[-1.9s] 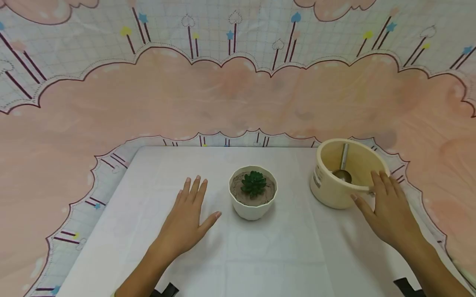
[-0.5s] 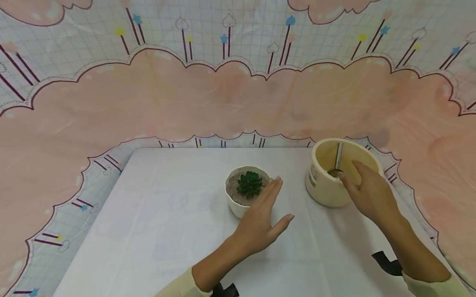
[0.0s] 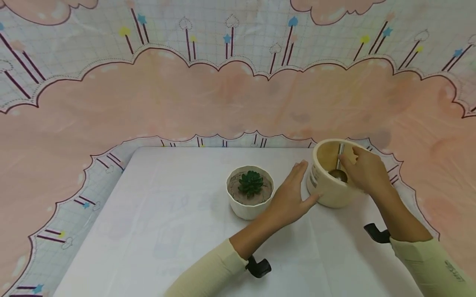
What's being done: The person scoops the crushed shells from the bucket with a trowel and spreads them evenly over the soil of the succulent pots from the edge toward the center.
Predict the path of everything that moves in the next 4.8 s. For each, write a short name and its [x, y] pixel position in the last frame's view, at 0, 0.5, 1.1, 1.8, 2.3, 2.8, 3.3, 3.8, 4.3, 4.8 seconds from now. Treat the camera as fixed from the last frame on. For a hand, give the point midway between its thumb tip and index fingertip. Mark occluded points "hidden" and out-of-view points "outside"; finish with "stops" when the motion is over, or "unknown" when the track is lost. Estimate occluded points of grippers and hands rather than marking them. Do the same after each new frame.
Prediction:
metal trowel scoop: [338, 171] [339, 173] [339, 172] [340, 175] [340, 178] [352, 153] [348, 162] [346, 164] [345, 164] [340, 167]
left hand: [308, 176] [323, 169] [324, 167] [323, 165] [322, 167] stops
right hand: [341, 151] [339, 159] [334, 157] [332, 157] [333, 165] [360, 133] [352, 147] [351, 150] [351, 148] [348, 151]

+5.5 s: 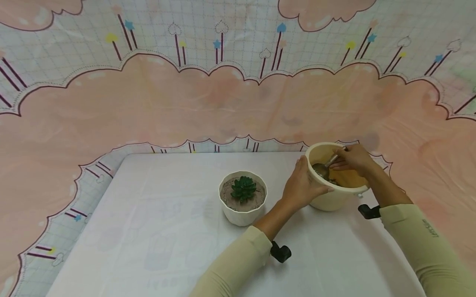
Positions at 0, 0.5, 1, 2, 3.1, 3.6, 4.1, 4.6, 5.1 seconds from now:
metal trowel scoop: [324, 168] [324, 172] [326, 175] [328, 174] [334, 164] [341, 157] [350, 153] [351, 154] [347, 152]
right hand: [327, 153] [325, 157] [326, 162] [329, 161] [344, 151] [357, 149] [366, 150] stops

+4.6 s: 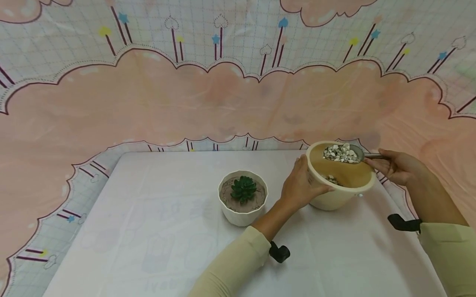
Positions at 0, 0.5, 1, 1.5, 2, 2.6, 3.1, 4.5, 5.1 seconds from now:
metal trowel scoop: [353, 154] [349, 152] [330, 155] [310, 164] [302, 167] [291, 172] [288, 176] [284, 174] [284, 173]
left hand: [314, 169] [314, 165] [295, 163] [261, 168] [237, 177] [229, 180] [230, 184] [232, 192] [233, 192]
right hand: [369, 151] [367, 149] [350, 149] [329, 157] [321, 158] [309, 159] [306, 162] [301, 160] [303, 159]

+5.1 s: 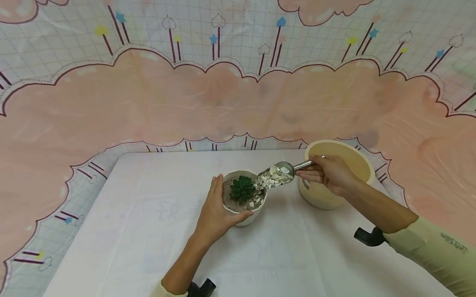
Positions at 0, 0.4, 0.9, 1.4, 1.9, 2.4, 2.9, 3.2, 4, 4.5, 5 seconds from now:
right hand: [301, 158] [301, 157] [301, 157] [298, 155] [298, 152] stops

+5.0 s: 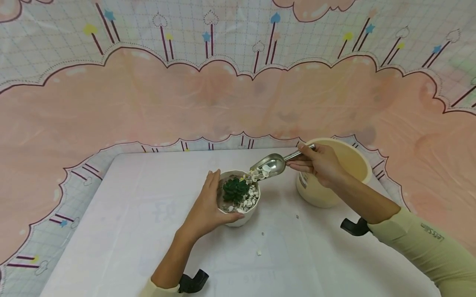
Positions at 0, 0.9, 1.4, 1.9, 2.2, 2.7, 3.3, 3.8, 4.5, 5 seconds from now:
metal trowel scoop: [274, 164] [274, 165] [272, 164] [269, 163] [269, 163] [272, 165] [278, 158] [330, 136] [327, 152] [328, 162]
right hand: [291, 149] [291, 150] [289, 148] [287, 147] [287, 147] [290, 147] [298, 141] [352, 116] [328, 134] [320, 148]

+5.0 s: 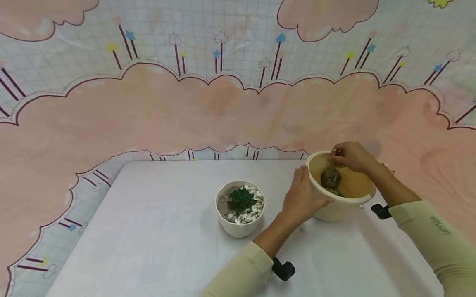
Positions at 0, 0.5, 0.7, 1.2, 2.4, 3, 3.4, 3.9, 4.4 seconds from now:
metal trowel scoop: [332, 173] [332, 175] [338, 180] [343, 183] [332, 187] [325, 185] [326, 187] [326, 185] [328, 178]
right hand: [324, 159] [325, 160] [328, 162] [337, 166] [331, 170] [326, 171] [327, 173] [327, 170] [334, 165]

